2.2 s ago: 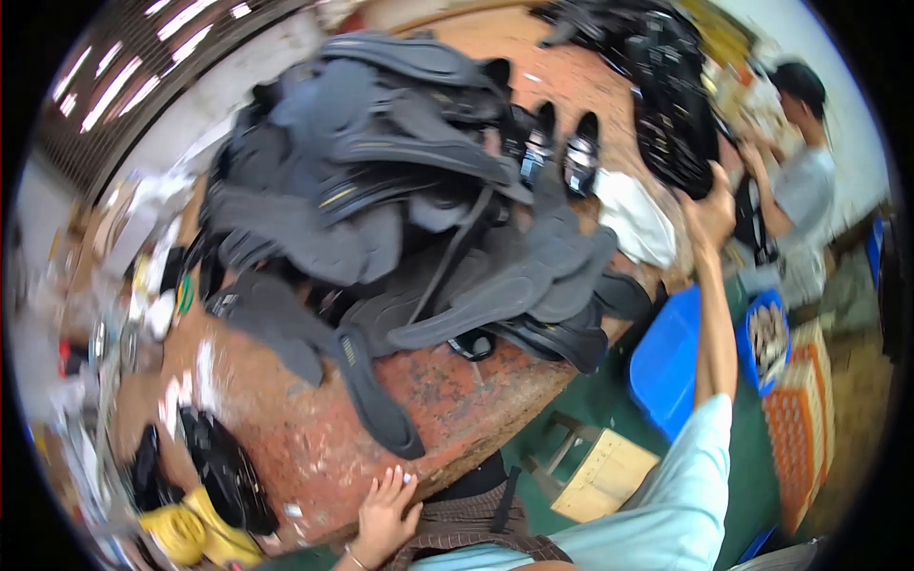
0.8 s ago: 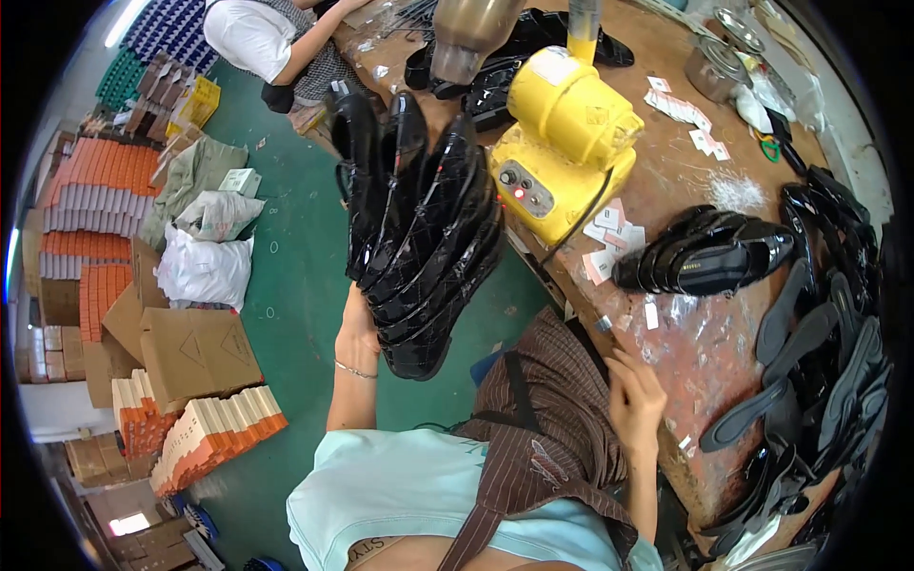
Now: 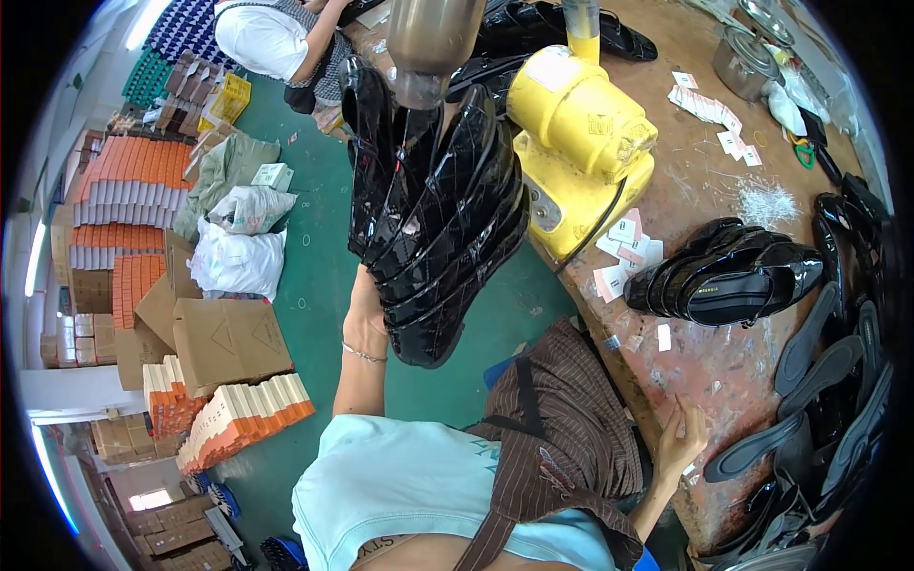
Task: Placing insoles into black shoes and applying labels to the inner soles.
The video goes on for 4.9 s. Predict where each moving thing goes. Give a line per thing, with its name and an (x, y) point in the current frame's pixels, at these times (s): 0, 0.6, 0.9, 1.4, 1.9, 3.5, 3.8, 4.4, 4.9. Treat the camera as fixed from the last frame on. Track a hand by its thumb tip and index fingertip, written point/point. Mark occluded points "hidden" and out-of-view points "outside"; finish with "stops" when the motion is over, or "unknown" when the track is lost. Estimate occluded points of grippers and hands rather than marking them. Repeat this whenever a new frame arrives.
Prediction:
stack of glossy black shoes: (428, 214) (410, 185) (390, 171) (323, 101) (471, 47) (496, 95) stops
stack of glossy black shoes: (724, 274) (724, 274) (724, 274) (724, 274) (724, 274) (405, 213) (419, 182) (362, 257) (684, 307)
left hand: (365, 238)/(407, 225) (370, 199)/(417, 178) (357, 189)/(426, 158) (308, 122)/(352, 94) outside (343, 227)/(371, 191) (351, 191)/(386, 158) (368, 336)/(378, 253) (645, 346)/(665, 195)
right hand: (680, 412)/(680, 397) (684, 414)/(685, 401) (684, 414)/(685, 401) (679, 419)/(682, 404) (668, 398)/(675, 386) (664, 366)/(649, 353) (688, 376)/(677, 363) (695, 384)/(686, 368) (687, 419)/(689, 408)

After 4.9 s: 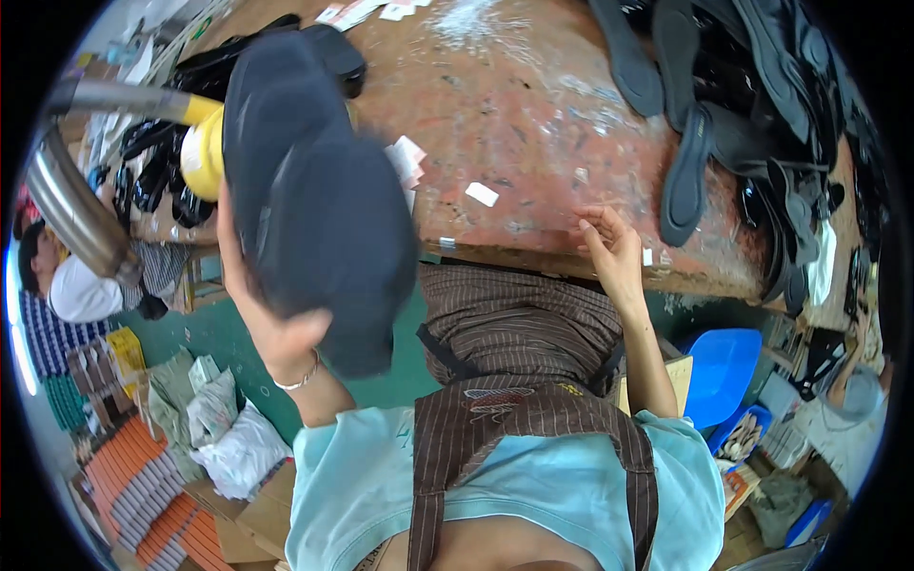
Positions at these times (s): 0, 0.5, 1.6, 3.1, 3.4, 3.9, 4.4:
stack of glossy black shoes: (314, 207) (374, 27) (357, 59) stops
black insole: (687, 174) (678, 152) (707, 169) (614, 239) (586, 232) stops
glossy black strap shoe: hidden outside outside (553, 226) (559, 228) stops
left hand: (330, 269)/(234, 170) (417, 69)/outside outside (532, 275)/(493, 188) (530, 283)/(454, 182) (523, 280)/(479, 184) (507, 243)/(500, 222)
right hand: (584, 223)/(576, 213) (671, 169)/(698, 157) (698, 170)/(707, 160) (560, 259)/(553, 246) (526, 258)/(515, 243) (522, 266)/(494, 240) (563, 258)/(559, 246)

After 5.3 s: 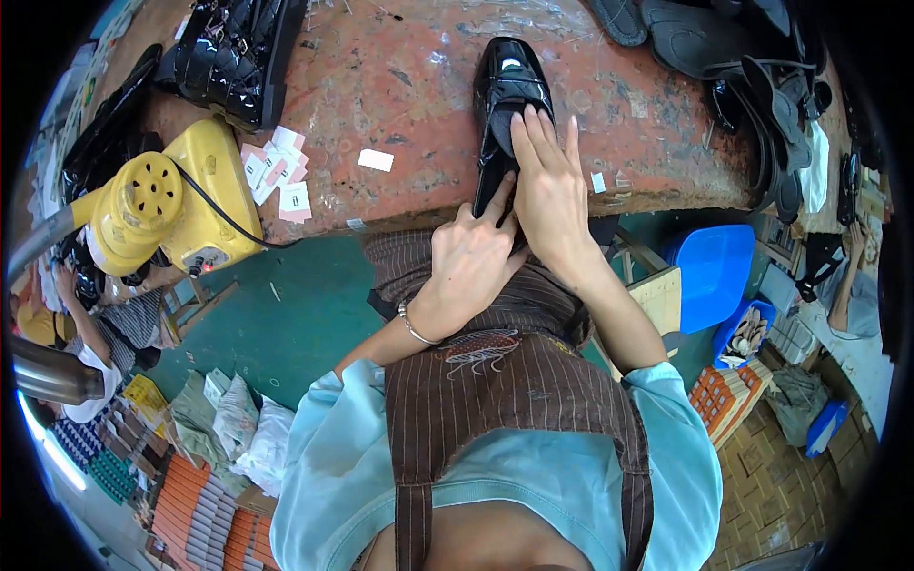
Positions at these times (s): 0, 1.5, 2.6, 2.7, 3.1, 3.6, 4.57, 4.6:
black insole: (506, 136) hidden (308, 93) stops
glossy black strap shoe: (510, 121) (324, 53) (316, 74) stops
black insole: hidden outside (669, 82) (665, 91) (594, 125) (696, 179) (518, 172) (518, 171)
glossy black strap shoe: hidden hidden (516, 128) (516, 129) (516, 129) (516, 129) (510, 150) (510, 150)
left hand: (519, 249)/(512, 208) (346, 115)/(327, 80) (592, 206)/(582, 151) (586, 178)/(567, 143) (633, 71)/(625, 36) (418, 9)/outside (491, 212)/(460, 145) (488, 213)/(441, 135)
right hand: (521, 149)/(517, 125) outside (702, 88)/(685, 72) (699, 98)/(684, 108) (640, 135)/(642, 122) (732, 186)/(715, 143) (521, 191)/(510, 174) (520, 188)/(508, 172)

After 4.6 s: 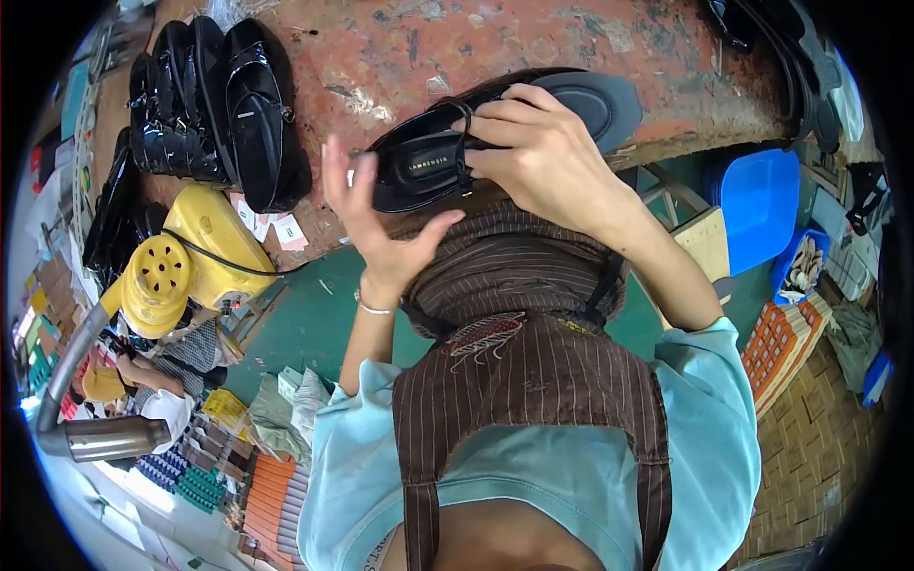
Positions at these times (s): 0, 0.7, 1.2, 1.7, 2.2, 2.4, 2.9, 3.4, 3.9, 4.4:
black insole: (514, 137) (486, 140) (480, 140) (483, 136) (475, 160) (471, 130) (469, 69) (474, 70) (333, 73) (201, 109)
glossy black strap shoe: (464, 143) (456, 144) (453, 146) (459, 144) (452, 97) (461, 81) (459, 73) (465, 81) (462, 74) (207, 81)
left hand: (468, 209)/(388, 147) (453, 223)/(309, 155) (432, 227)/(346, 131) (404, 175)/(387, 151) (501, 201)/(490, 163) (498, 203)/(490, 168) (509, 206)/(495, 159) (505, 209)/(492, 165) (503, 203)/(494, 165) (259, 175)/(245, 178)
right hand: (498, 173)/(480, 159) (465, 173)/(444, 161) (445, 191)/(398, 186) (487, 166)/(466, 156) (507, 166)/(493, 145) (489, 144)/(468, 104) (482, 81)/(467, 54) (502, 132)/(478, 68) (455, 75)/(456, 53) (782, 64)/(786, 50)

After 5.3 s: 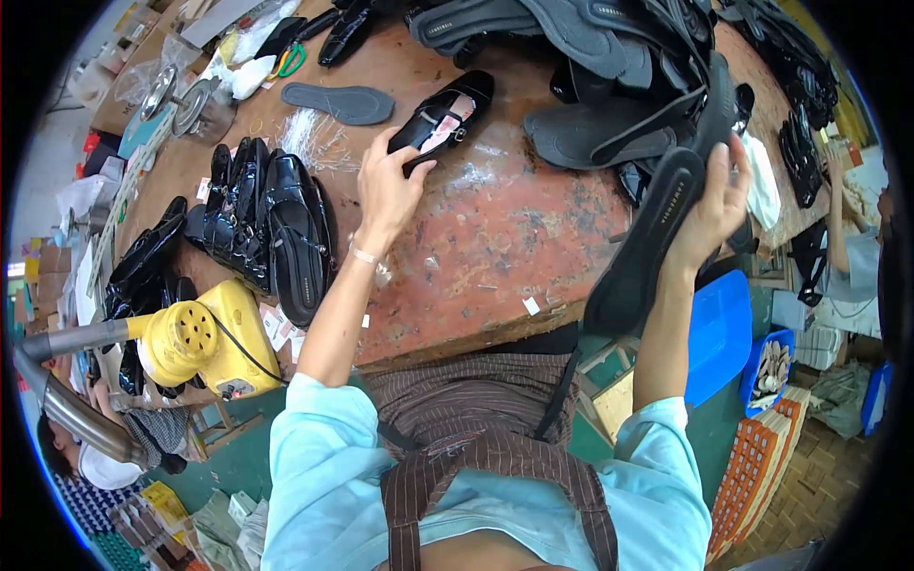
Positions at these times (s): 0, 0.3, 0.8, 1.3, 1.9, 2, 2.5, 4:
glossy black strap shoe: (440, 123) (430, 244) (430, 244) (430, 244) (434, 304) (437, 299) (441, 299) (453, 268)
black insole: (717, 121) (565, 156) (666, 192) (670, 261) (530, 298) (489, 307) (464, 310) (470, 310)
black insole: (646, 243) (507, 202) (546, 258) (472, 128) stops
left hand: (429, 176)/(416, 164) (446, 303)/(402, 235) (539, 259)/(537, 240) (415, 152)/(393, 158) (451, 343)/(445, 338) (453, 348)/(444, 333) (433, 355)/(348, 286) (477, 358)/(471, 337)
right hand: (719, 150)/(728, 134) (575, 147)/(574, 128) (662, 198)/(668, 183) (697, 244)/(672, 223) (522, 322)/(502, 296) (485, 333)/(466, 316) (446, 330)/(428, 317) (485, 326)/(473, 298)

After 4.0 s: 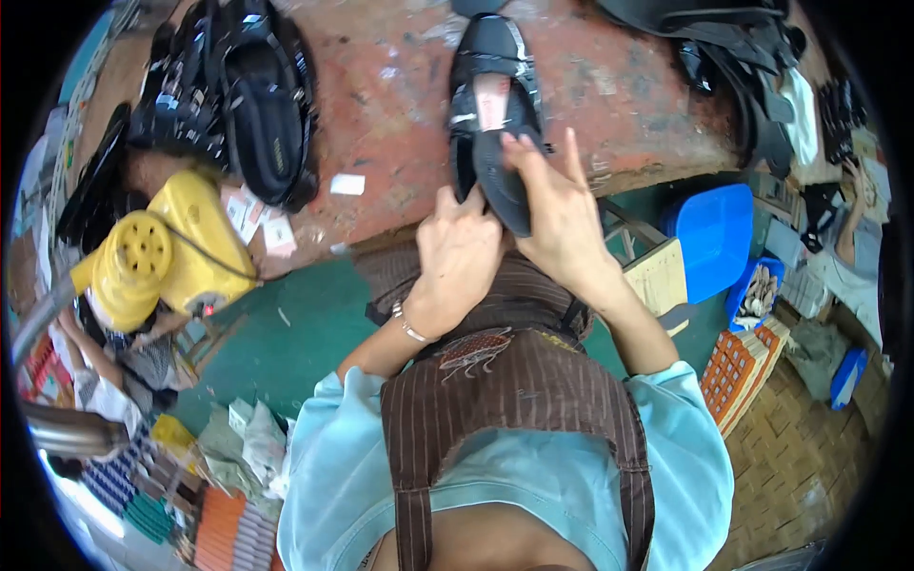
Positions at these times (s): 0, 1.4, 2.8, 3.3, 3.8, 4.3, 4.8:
glossy black strap shoe: (493, 114) (516, 103) (497, 111) (205, 103) (254, 75) (288, 46) (288, 46)
black insole: (500, 174) hidden hidden (237, 123) (254, 118) stops
black insole: (478, 6) (478, 6) (478, 6) (478, 6) (478, 6) outside (549, 72)
left hand: (499, 234)/(492, 207) (487, 240)/(480, 215) (519, 205)/(505, 183) (289, 168)/(270, 167) (296, 161)/(273, 164) (300, 11)/outside unknown
right hand: (517, 194)/(505, 159) (496, 160)/(513, 108) (516, 101)/(498, 79) (647, 155)/(662, 83) unknown

